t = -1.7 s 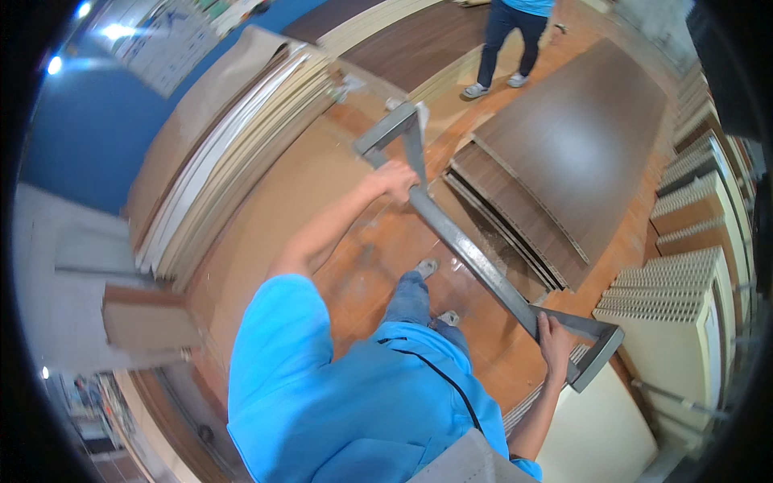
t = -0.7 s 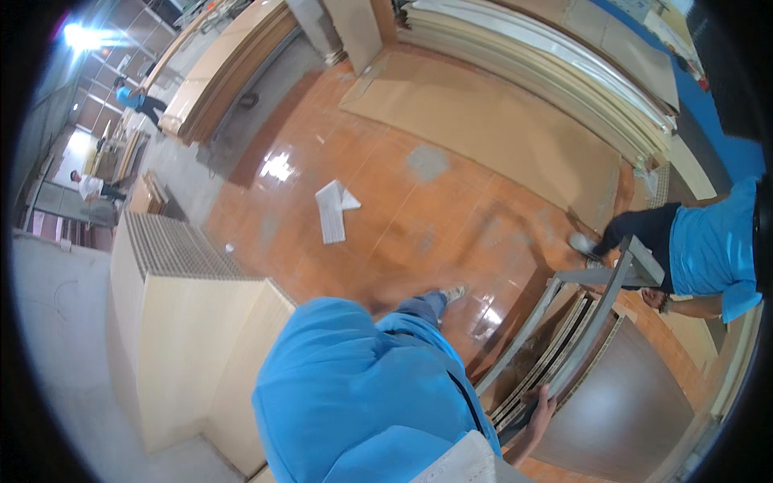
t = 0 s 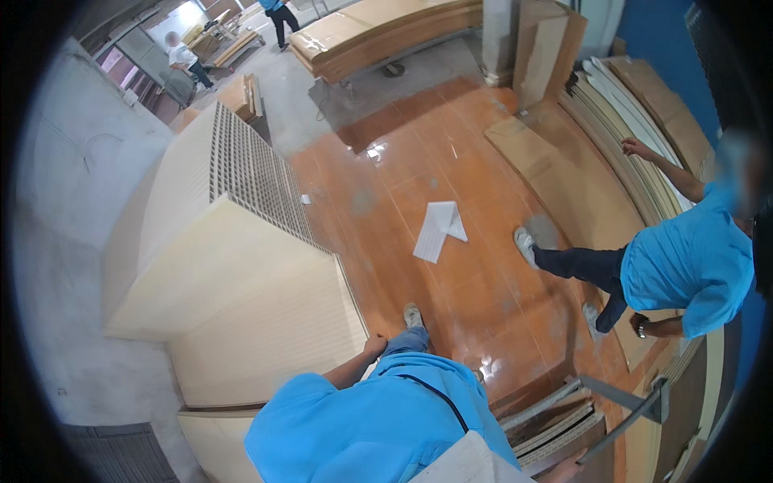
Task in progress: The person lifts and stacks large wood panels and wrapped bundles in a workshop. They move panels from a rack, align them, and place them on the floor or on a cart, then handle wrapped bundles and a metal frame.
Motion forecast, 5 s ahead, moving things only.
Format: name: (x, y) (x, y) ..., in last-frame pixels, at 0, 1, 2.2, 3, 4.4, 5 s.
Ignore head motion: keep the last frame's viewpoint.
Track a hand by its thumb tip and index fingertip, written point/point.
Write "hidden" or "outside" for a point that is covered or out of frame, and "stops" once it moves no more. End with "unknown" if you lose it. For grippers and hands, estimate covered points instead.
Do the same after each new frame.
metal-handled cart loaded with dark wood panels: (574, 444) hidden (328, 39) hidden hidden hidden
left hand: (385, 339)/(383, 338) (317, 209)/(318, 215) (263, 106)/(264, 106) (245, 71)/(246, 73) (291, 19)/(292, 20) (319, 13)/(319, 16)
right hand: (586, 449)/(582, 464) (443, 148)/(447, 153) (322, 67)/(321, 69) (294, 59)/(295, 61) (320, 33)/(323, 36) (345, 10)/(347, 13)

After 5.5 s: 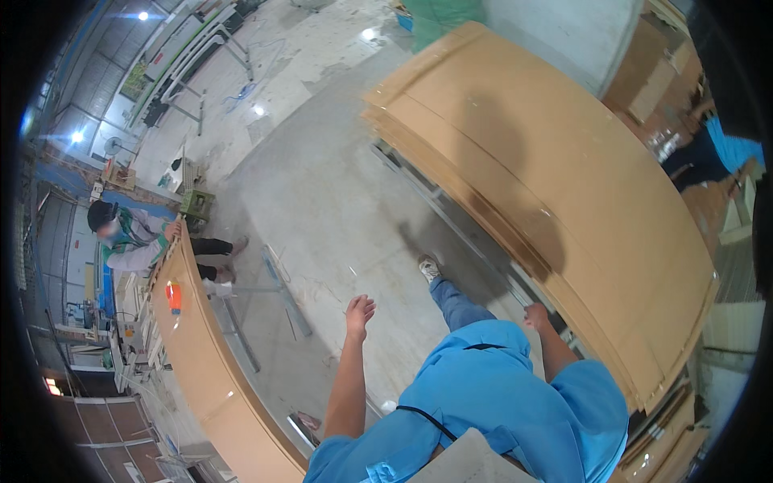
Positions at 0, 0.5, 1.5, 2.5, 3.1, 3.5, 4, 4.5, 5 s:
cartload of large cardboard-wrapped panel bundles: (568, 193) (568, 193) (482, 85) (498, 96) (481, 80) (469, 80) (471, 80) (475, 82) (488, 82)
left hand: (365, 299)/(367, 298) (318, 295)/(321, 298) (334, 84)/(335, 88) (504, 43)/(506, 48) (498, 40)/(501, 47) (495, 41)/(497, 51) (494, 40)/(498, 48) (495, 41)/(497, 50) (502, 45)/(502, 51)
right hand: (523, 309)/(523, 314) (430, 159)/(435, 166) (417, 99)/(423, 109) (396, 120)/(384, 131) (391, 126)/(380, 140) (388, 127)/(389, 144) (385, 135)/(383, 151) (384, 133)/(384, 146) (385, 130)/(377, 137)

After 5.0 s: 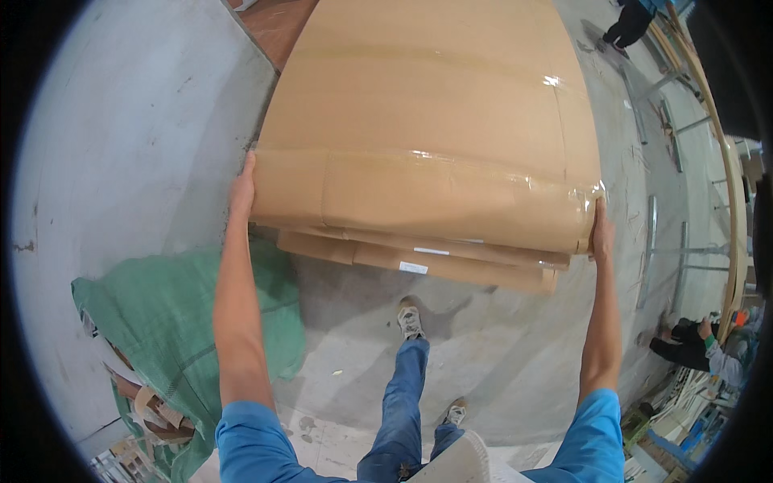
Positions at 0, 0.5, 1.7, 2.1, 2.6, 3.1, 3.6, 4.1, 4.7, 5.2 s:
cartload of large cardboard-wrapped panel bundles: (429, 78) (447, 113) (432, 220) (430, 261) (433, 225) (441, 191) (467, 244) (576, 182) (384, 70) (384, 70)
left hand: (252, 156)/(253, 176) (253, 163)/(254, 178) (242, 236)/(238, 238) (235, 238)/(228, 232) (234, 253)/(235, 249) (235, 258)/(242, 272) (228, 250)/(235, 248) (367, 394)/(364, 393) (539, 366)/(534, 371) (631, 167)/(626, 178)
right hand: (602, 200)/(591, 225) (606, 219)/(592, 241) (601, 308)/(590, 307) (600, 318)/(589, 314) (593, 333)/(581, 332) (589, 338)/(573, 340) (587, 335)/(572, 344) (565, 334)/(556, 335) (603, 355)/(598, 359) (659, 282)/(655, 282)

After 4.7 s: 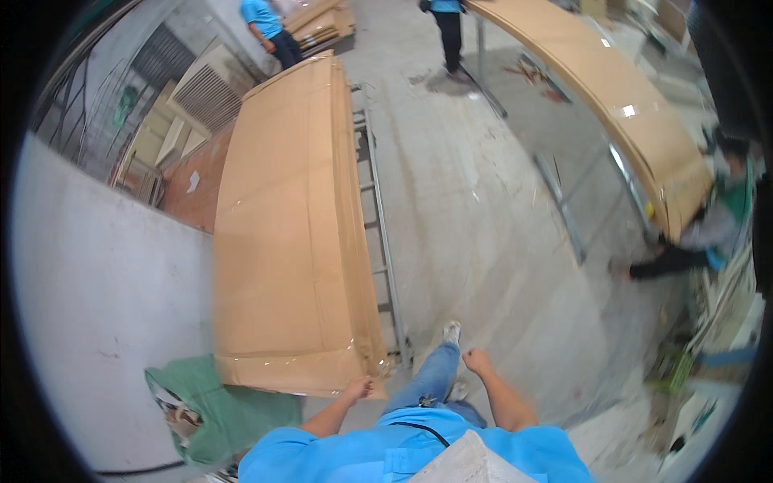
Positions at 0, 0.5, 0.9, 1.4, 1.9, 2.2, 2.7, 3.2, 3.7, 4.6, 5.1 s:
left hand: (370, 377)/(374, 382) (384, 206)/(391, 214) (378, 134)/(384, 142) (353, 95)/(359, 100) (344, 70)/(346, 71) (342, 55)/(341, 57) (363, 6)/(363, 8) (423, 1)/(422, 3) outside outside outside
right hand: (464, 354)/(469, 358) (524, 253)/(521, 256) (465, 118)/(469, 123) outside (376, 16)/(376, 17) (374, 30)/(373, 33) (433, 2)/(432, 4) outside (513, 3)/(514, 5) (574, 17)/(573, 18) (606, 14)/(605, 15)

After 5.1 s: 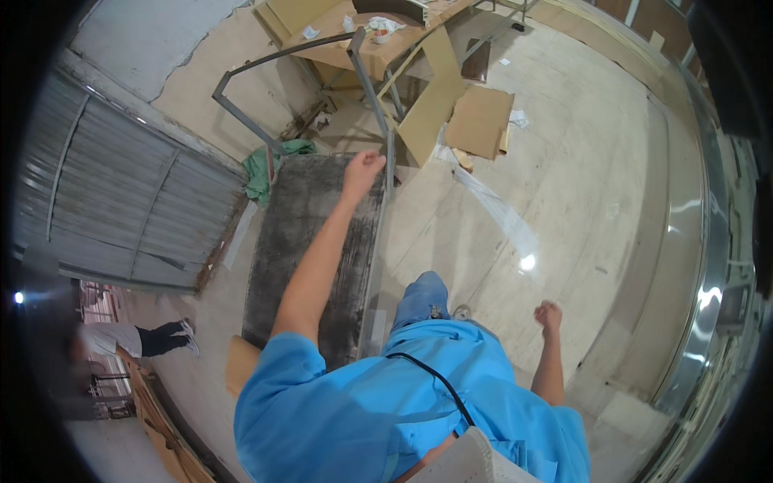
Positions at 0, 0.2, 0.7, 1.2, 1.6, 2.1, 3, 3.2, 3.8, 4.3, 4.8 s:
dark flatbed cart with folded cardboard: (314, 260) (314, 260) (348, 147) (382, 125) (373, 156) (487, 221) (591, 214) (604, 192) (607, 120) (615, 64) (611, 50)
left hand: (383, 160)/(377, 156) (374, 83)/(360, 82) (356, 60)/(345, 64) (375, 78)/(353, 79) (431, 103)/(416, 113) (520, 130)/(522, 155) (619, 135)/(622, 140) (618, 121)/(620, 125) (614, 78)/(612, 86) (609, 52)/(602, 56) (613, 42)/(609, 46)
right hand: (544, 303)/(541, 303) (573, 231)/(570, 230) (523, 201)/(521, 205) (549, 202)/(547, 207) (507, 116)/(505, 119) (433, 83)/(420, 85) (603, 195)/(583, 196) (623, 180)/(606, 186) (652, 120)/(644, 129) (602, 47)/(591, 49) (610, 22)/(611, 30)

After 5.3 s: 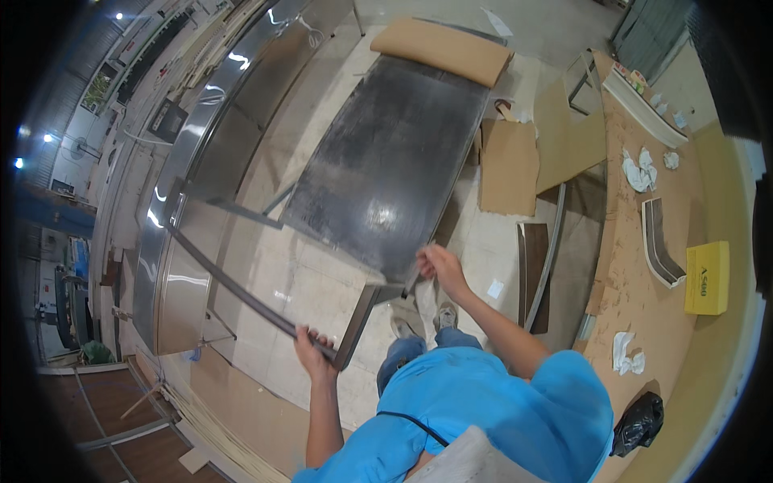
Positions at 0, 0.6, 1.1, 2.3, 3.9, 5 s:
dark flatbed cart with folded cardboard: (393, 151) (372, 202) (367, 211) (415, 152) hidden hidden
left hand: (300, 327)/(306, 331) (267, 407)/(274, 410) (253, 432)/(253, 438) (442, 189)/(442, 194) outside outside
right hand: (431, 249)/(420, 257) (468, 158)/(468, 157) (532, 45)/(530, 22) (522, 162)/(516, 164) (543, 15)/(543, 18) outside

